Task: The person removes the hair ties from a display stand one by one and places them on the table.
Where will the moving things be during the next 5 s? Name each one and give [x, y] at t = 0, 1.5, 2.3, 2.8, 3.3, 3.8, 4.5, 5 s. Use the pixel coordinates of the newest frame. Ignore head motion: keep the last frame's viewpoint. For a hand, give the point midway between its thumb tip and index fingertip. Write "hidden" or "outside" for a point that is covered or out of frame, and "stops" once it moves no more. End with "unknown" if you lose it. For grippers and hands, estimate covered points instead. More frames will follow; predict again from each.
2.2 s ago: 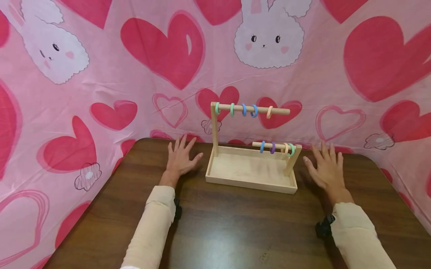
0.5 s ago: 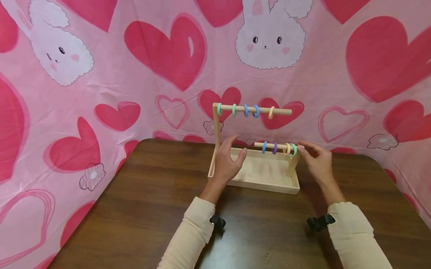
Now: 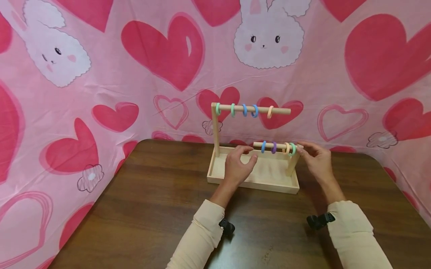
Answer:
blue hair tie: [263, 146] [264, 146] [263, 145] [260, 145] [257, 144] [253, 143] [249, 146] [248, 148]
left hand: [256, 153] [267, 150] [265, 150] [263, 150] [259, 149] [255, 149] [248, 150] [248, 151]

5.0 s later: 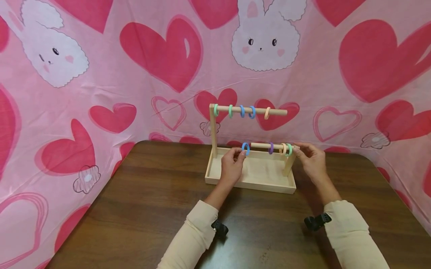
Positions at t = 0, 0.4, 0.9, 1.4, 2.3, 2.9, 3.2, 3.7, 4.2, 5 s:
blue hair tie: [246, 149] [247, 152] [250, 157] [255, 160] [270, 176] [279, 190] [281, 196] [286, 204] [287, 208] [283, 208]
left hand: [246, 152] [246, 155] [250, 160] [255, 163] [268, 179] [275, 192] [279, 198] [285, 205] [287, 211] [283, 211]

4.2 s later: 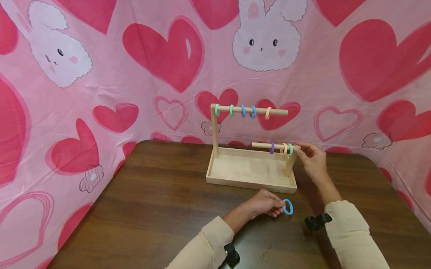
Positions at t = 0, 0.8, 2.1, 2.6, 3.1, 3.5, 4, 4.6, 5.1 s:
left hand: [287, 210] [284, 210] [278, 205] [281, 195] [274, 174] [270, 162] [271, 155] [277, 151] [278, 153]

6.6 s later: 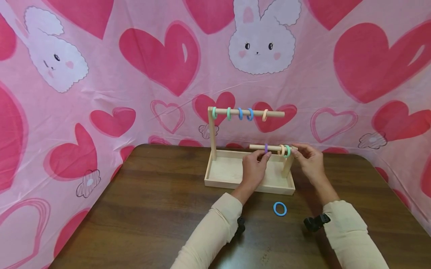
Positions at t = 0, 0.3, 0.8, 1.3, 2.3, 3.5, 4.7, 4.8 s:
purple hair tie: [266, 149] [263, 148] [259, 148] [256, 148] [250, 148] [244, 148] [249, 159] [249, 160]
left hand: [271, 153] [268, 153] [264, 152] [262, 153] [255, 152] [246, 152] [251, 162] [252, 164]

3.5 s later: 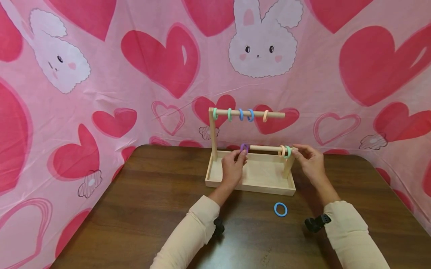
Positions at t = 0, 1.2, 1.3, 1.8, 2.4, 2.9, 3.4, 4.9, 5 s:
purple hair tie: [244, 149] [250, 160] [250, 161] [253, 168] [257, 180] [263, 193] [266, 202] [266, 206] [266, 206]
left hand: [247, 153] [252, 163] [252, 164] [255, 172] [259, 184] [263, 196] [267, 204] stops

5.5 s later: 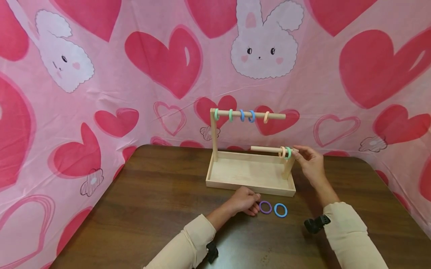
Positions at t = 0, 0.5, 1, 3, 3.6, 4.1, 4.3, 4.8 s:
left hand: [263, 203] [264, 197] [270, 185] [280, 161] [285, 160] stops

